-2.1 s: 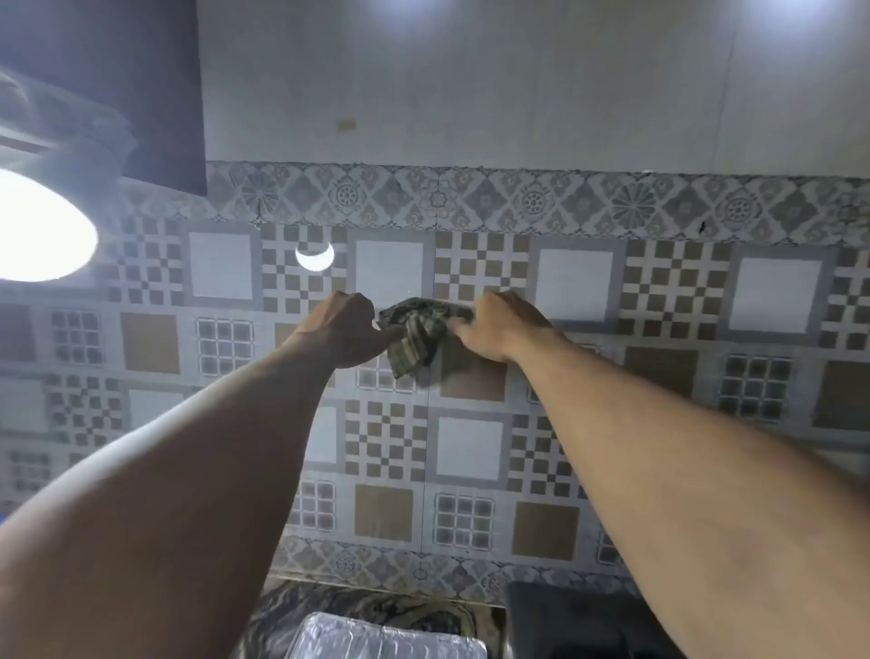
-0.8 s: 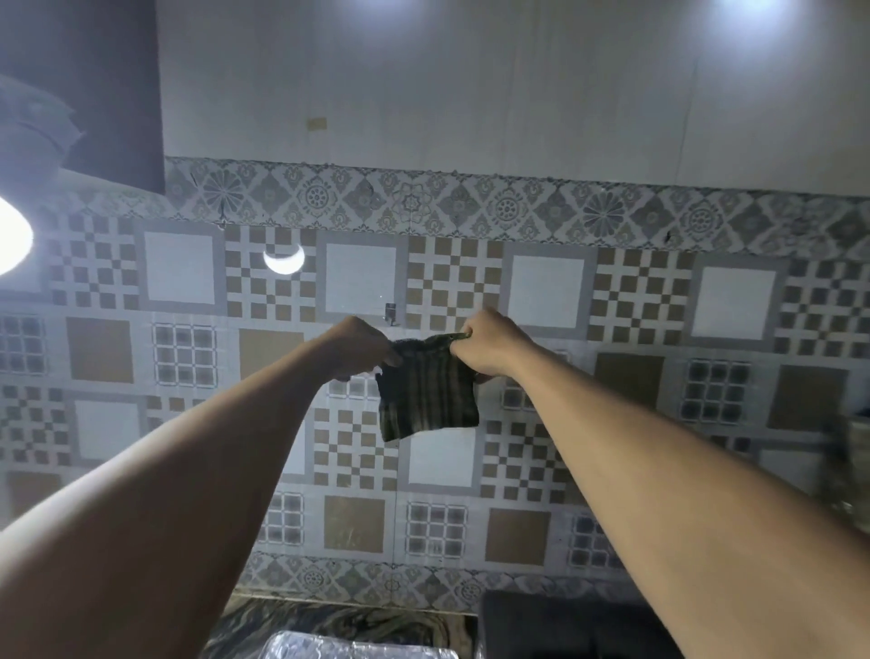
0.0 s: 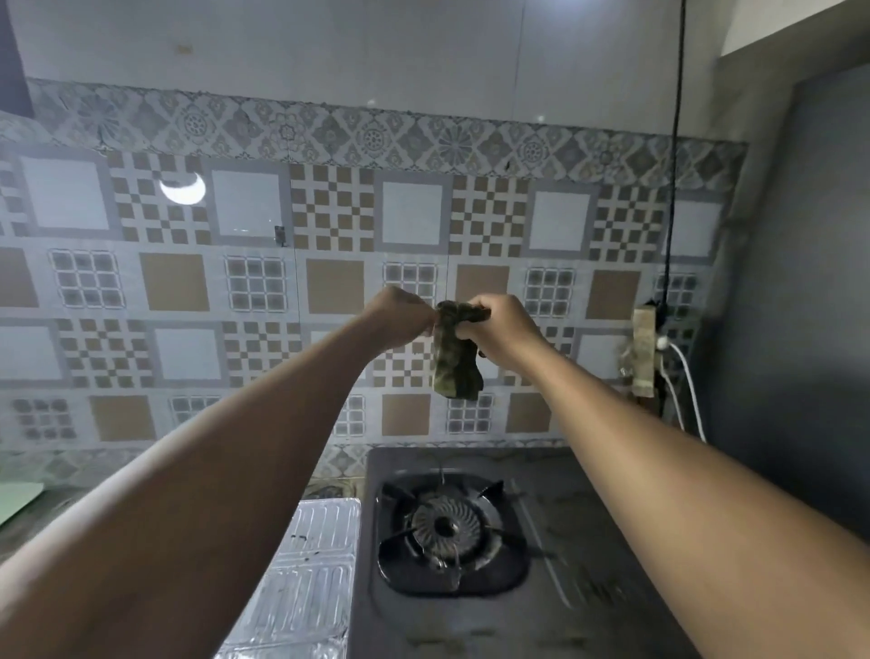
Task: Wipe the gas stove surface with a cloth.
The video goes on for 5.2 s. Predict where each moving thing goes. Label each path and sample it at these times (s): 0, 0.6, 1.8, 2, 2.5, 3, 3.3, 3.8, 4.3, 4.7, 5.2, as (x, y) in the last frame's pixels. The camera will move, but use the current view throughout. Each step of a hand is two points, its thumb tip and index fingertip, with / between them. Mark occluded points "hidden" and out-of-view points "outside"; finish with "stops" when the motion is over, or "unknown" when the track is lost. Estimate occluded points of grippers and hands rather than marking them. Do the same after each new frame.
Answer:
dark green plaid cloth: (457, 351) (469, 397) (395, 450) (393, 450) (390, 452) (427, 451) (442, 451) (458, 451) (478, 452) (505, 448) (525, 449)
left hand: (431, 323)/(436, 322) (453, 357)/(457, 354) (371, 457)/(367, 451) (373, 461)/(367, 441) (375, 462)/(369, 440) (375, 460)/(368, 444) (385, 462)/(380, 462) (431, 443)/(414, 457) (457, 451)/(447, 450) (467, 459)/(467, 450) (476, 458)/(475, 450)
right hand: (460, 331)/(461, 326) (468, 378)/(475, 354) (393, 443)/(399, 437) (405, 450)/(388, 434) (404, 454)/(393, 448) (449, 444)/(426, 439) (461, 447)/(439, 438) (481, 453)/(461, 439) (494, 455)/(478, 438) (526, 453)/(508, 437) (547, 456)/(529, 446)

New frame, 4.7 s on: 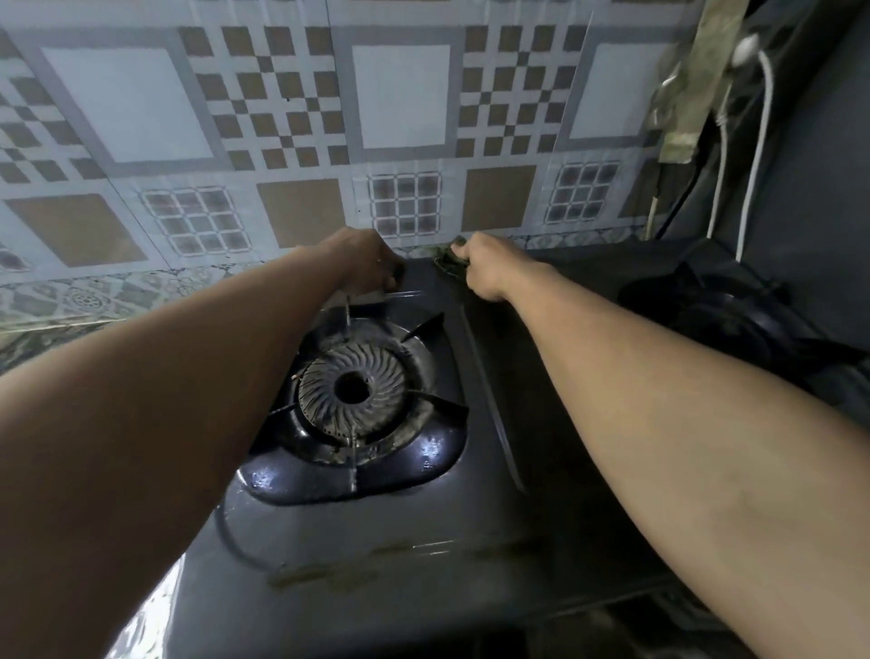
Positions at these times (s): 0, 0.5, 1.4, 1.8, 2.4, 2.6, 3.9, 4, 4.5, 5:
dark green plaid cloth: (453, 260) (482, 258) (564, 251) (593, 248) (648, 242) (669, 243) (601, 252) (584, 255) (518, 269) (481, 295)
left hand: (393, 280)/(397, 265) (406, 278)/(408, 264) (513, 274)/(507, 260) (550, 266)/(542, 258) (586, 263)/(578, 257) (589, 263)/(581, 256) (528, 274)/(532, 264) (512, 275)/(515, 265) (458, 293)/(449, 288) (439, 298)/(430, 297)
right hand: (484, 266)/(459, 241) (514, 267)/(489, 253) (599, 257)/(570, 240) (625, 249)/(593, 227) (676, 236)/(650, 223) (699, 238)/(669, 224) (626, 243)/(595, 231) (607, 248)/(578, 235) (539, 270)/(521, 245) (510, 304)/(479, 283)

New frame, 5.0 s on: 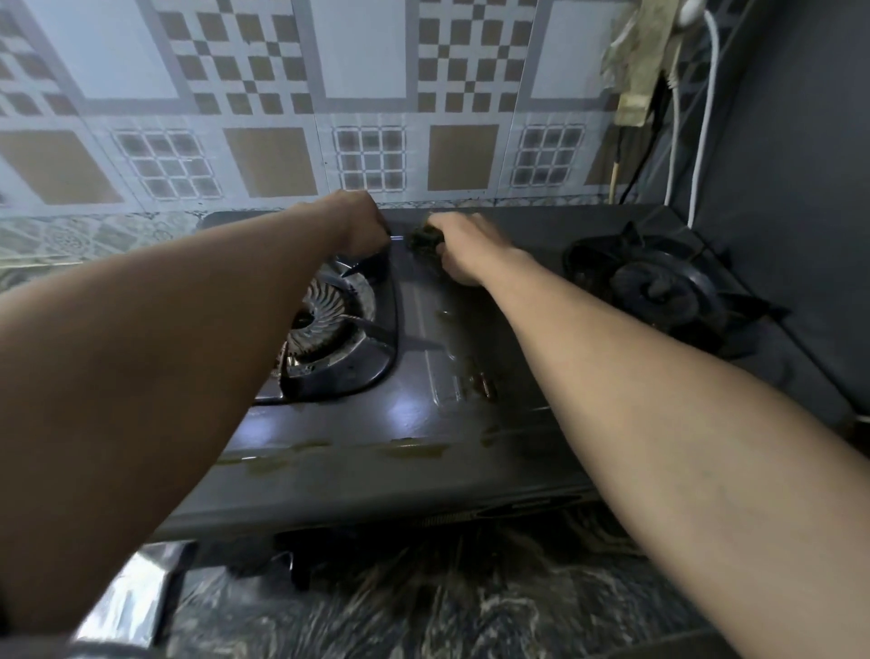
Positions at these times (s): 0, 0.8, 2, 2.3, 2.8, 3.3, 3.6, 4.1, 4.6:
dark green plaid cloth: (427, 240) (444, 246) (521, 256) (490, 267) (447, 297) (475, 300) (473, 312) (542, 313) (476, 326)
left hand: (385, 240)/(381, 241) (416, 286)/(408, 262) (405, 287)/(408, 262) (404, 294)/(406, 270) (405, 301)/(407, 256) (425, 351)/(403, 313) (422, 374)/(406, 307) (427, 375)/(417, 324) (415, 407)/(407, 357)
right hand: (452, 249)/(427, 230) (476, 258)/(457, 240) (544, 282)/(537, 264) (514, 288)/(500, 254) (480, 317)/(444, 274) (507, 324)/(487, 296) (511, 336)/(476, 290) (587, 340)/(556, 301) (509, 363)/(484, 307)

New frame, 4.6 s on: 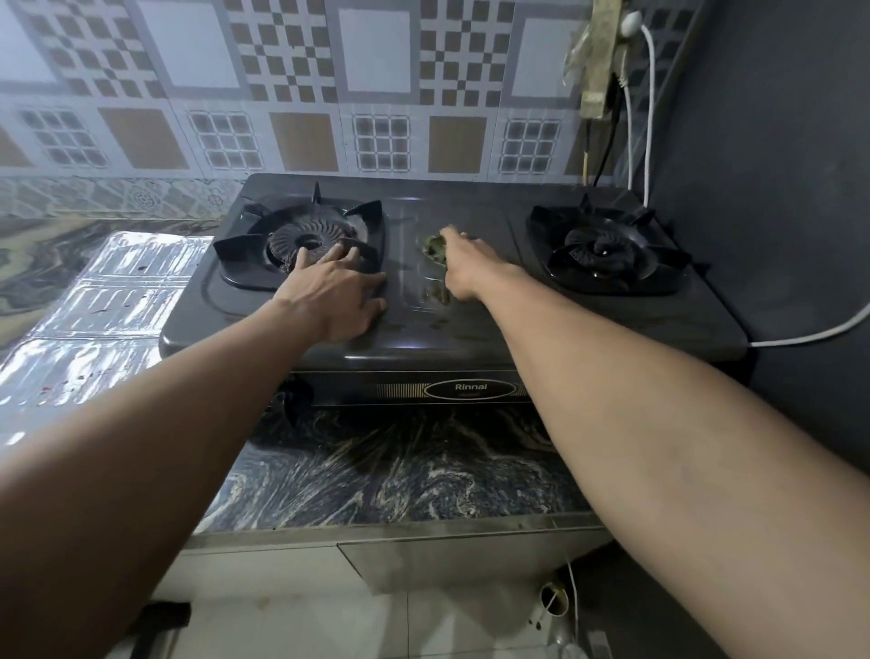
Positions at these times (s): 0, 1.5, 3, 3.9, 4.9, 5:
dark green plaid cloth: (438, 249) (459, 280) (532, 307) (655, 307) (614, 306) (595, 306)
left hand: (384, 297)/(385, 270) (352, 302)/(362, 299) (476, 329)/(475, 329) (552, 336)/(538, 310) (531, 340)/(531, 311) (505, 338)/(501, 316)
right hand: (460, 276)/(447, 237) (486, 304)/(470, 266) (566, 329)/(540, 283) (694, 329)/(671, 296) (626, 336)/(625, 304) (606, 337)/(607, 300)

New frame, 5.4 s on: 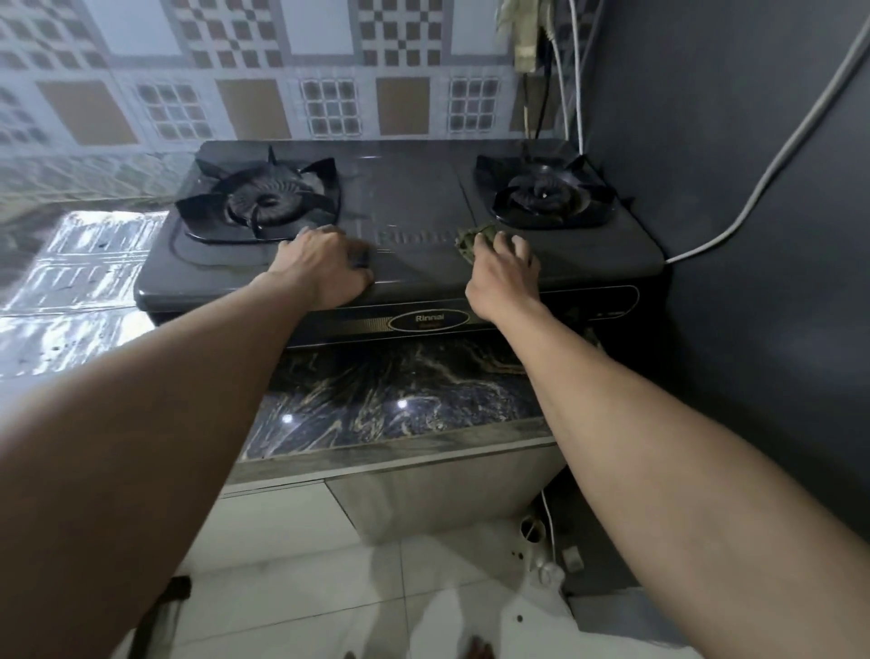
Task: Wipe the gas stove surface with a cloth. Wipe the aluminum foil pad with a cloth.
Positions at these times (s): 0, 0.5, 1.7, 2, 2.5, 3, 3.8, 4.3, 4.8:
dark green plaid cloth: (478, 243) (385, 247) (323, 251) (282, 251) (182, 250) (173, 272) (189, 257) (99, 229) outside
left hand: (374, 272)/(375, 250) (297, 274)/(309, 261) (200, 282)/(197, 276) (165, 285)/(177, 265) (142, 287)/(144, 257) (140, 285)/(159, 275) (154, 239)/(158, 236) (25, 208)/(53, 207) outside
right hand: (487, 273)/(485, 233) (393, 288)/(394, 235) (345, 281)/(334, 234) (298, 286)/(291, 239) (199, 288)/(187, 237) (209, 295)/(183, 259) (214, 227)/(185, 217) (112, 183)/(94, 185) (44, 149)/(30, 160)

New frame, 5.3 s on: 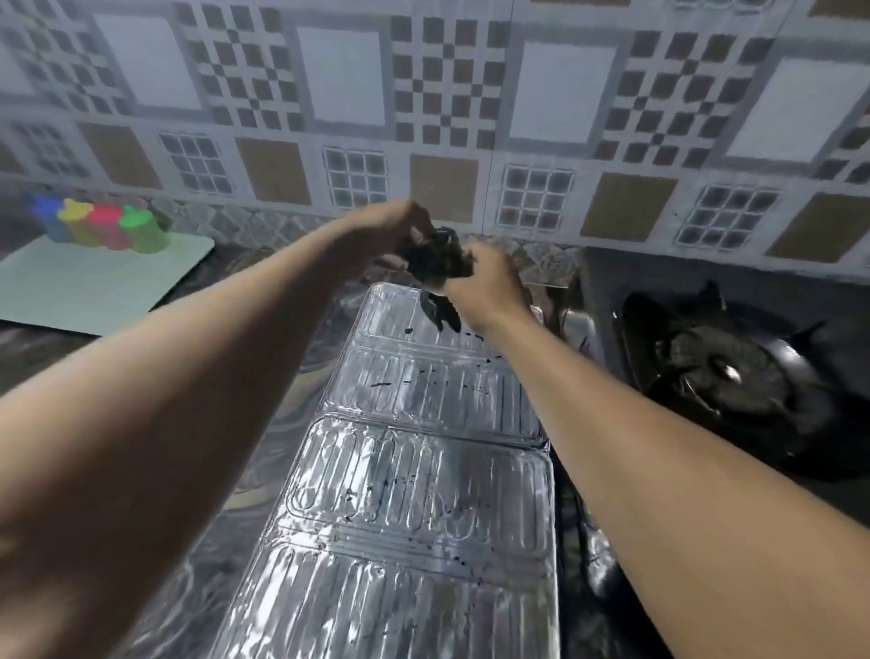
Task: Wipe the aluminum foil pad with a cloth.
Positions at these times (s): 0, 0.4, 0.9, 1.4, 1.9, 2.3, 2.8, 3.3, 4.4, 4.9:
dark green plaid cloth: (436, 269) (451, 294) (408, 328) (409, 317) (408, 317) (423, 317) (475, 317) (521, 327) (403, 335) (415, 349)
left hand: (427, 230)/(428, 250) (389, 274)/(387, 285) (363, 334)/(366, 327) (363, 334)/(366, 319) (367, 337)/(374, 307) (373, 335)/(377, 308) (377, 335)/(380, 304) (376, 334)/(375, 310) (359, 361)/(366, 332) (357, 364)/(366, 329)
right hand: (429, 281)/(443, 271) (447, 276)/(444, 270) (404, 304)/(406, 289) (398, 336)/(388, 302) (399, 335)/(394, 300) (414, 337)/(410, 300) (463, 338)/(468, 301) (504, 349)/(519, 322) (394, 364)/(392, 323) (407, 378)/(403, 332)

